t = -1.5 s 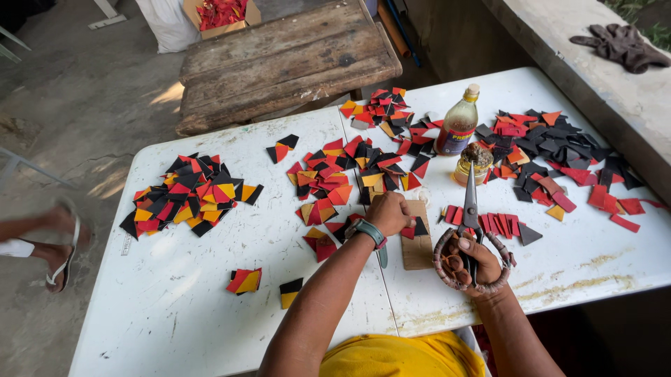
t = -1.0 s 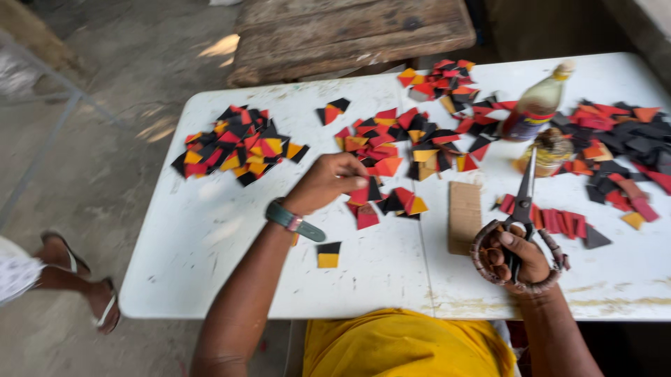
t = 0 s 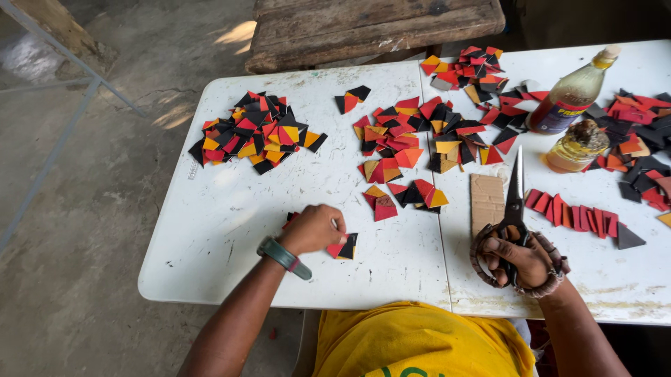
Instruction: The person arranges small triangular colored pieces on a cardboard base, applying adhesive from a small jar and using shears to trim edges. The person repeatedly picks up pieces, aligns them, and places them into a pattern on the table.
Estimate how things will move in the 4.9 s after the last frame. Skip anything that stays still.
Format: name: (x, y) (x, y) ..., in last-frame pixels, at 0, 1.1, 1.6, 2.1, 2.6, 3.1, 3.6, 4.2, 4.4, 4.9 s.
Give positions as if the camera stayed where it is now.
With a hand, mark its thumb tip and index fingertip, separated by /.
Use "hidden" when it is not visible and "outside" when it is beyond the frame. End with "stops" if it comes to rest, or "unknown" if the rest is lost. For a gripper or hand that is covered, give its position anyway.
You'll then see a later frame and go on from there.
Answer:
red patchwork piece: (384, 208) (389, 202) (407, 199) (371, 214) (349, 249) (354, 250) stops
red and yellow piece: (372, 171) (372, 171) (372, 171) (372, 171) (372, 171) (372, 171) (372, 171) (352, 195) (341, 217) (346, 244)
left hand: (345, 240)/(341, 233) (391, 193)/(391, 182) (397, 189)/(392, 185) (361, 209)/(360, 205) (344, 241)/(335, 228) (381, 177)/(374, 167) (358, 185)/(353, 171) (357, 208)/(348, 188) (348, 221)/(349, 214) (349, 243)/(344, 223)

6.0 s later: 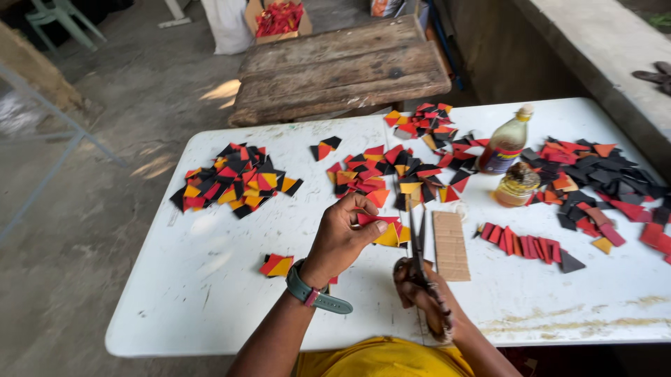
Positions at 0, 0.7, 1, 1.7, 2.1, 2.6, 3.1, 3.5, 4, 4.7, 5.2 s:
large shears with wrapped handles: (418, 267) (426, 275) (464, 264) (468, 268) (465, 268) (457, 267) stops
red and yellow piece: (386, 230) (407, 241) (321, 268) (338, 275) (318, 284) stops
orange and red piece: (377, 197) (377, 197) (377, 197) (377, 197) (377, 197) (377, 197) (349, 188) (329, 198) stops
orange and tan piece: (362, 211) (362, 211) (362, 211) (362, 211) (362, 211) (362, 211) (362, 211) (362, 211) (351, 213) (325, 214) (320, 239)
left hand: (384, 224)/(375, 217) (412, 236)/(405, 227) (327, 263)/(322, 255) (344, 276)/(334, 268) (326, 282)/(316, 249) (380, 203)/(373, 191) (348, 197)/(347, 189) (331, 206)/(318, 187) (344, 212)/(340, 195) (319, 204)/(316, 200) (325, 234)/(334, 230)
right hand: (404, 287)/(400, 277) (414, 278)/(412, 284) (448, 276)/(447, 281) (450, 275)/(454, 283) (445, 276)/(446, 285) (436, 274)/(441, 287) stops

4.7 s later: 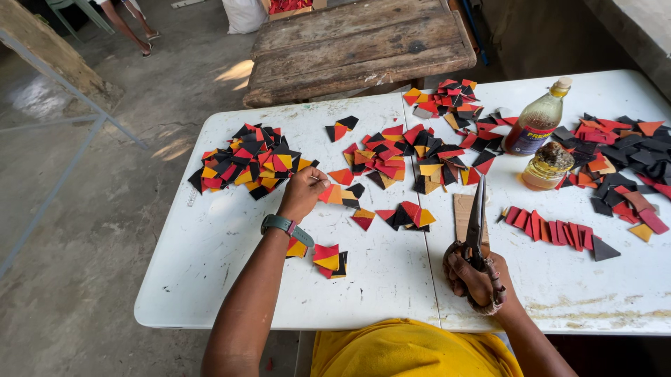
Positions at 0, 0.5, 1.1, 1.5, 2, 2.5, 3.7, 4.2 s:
orange and tan piece: (331, 195) (327, 221) (322, 247) (324, 257) (324, 254) (328, 256) (328, 256) hidden
black and coral-red piece: (355, 191) (355, 191) (355, 191) (355, 191) (355, 191) (355, 191) (336, 216) (335, 258)
left hand: (330, 184)/(327, 180) (336, 214)/(345, 210) (324, 248)/(330, 239) (326, 251)/(328, 244) (327, 247)/(328, 241) (355, 194)/(344, 191) (336, 215)/(337, 213) (334, 249)/(332, 246)

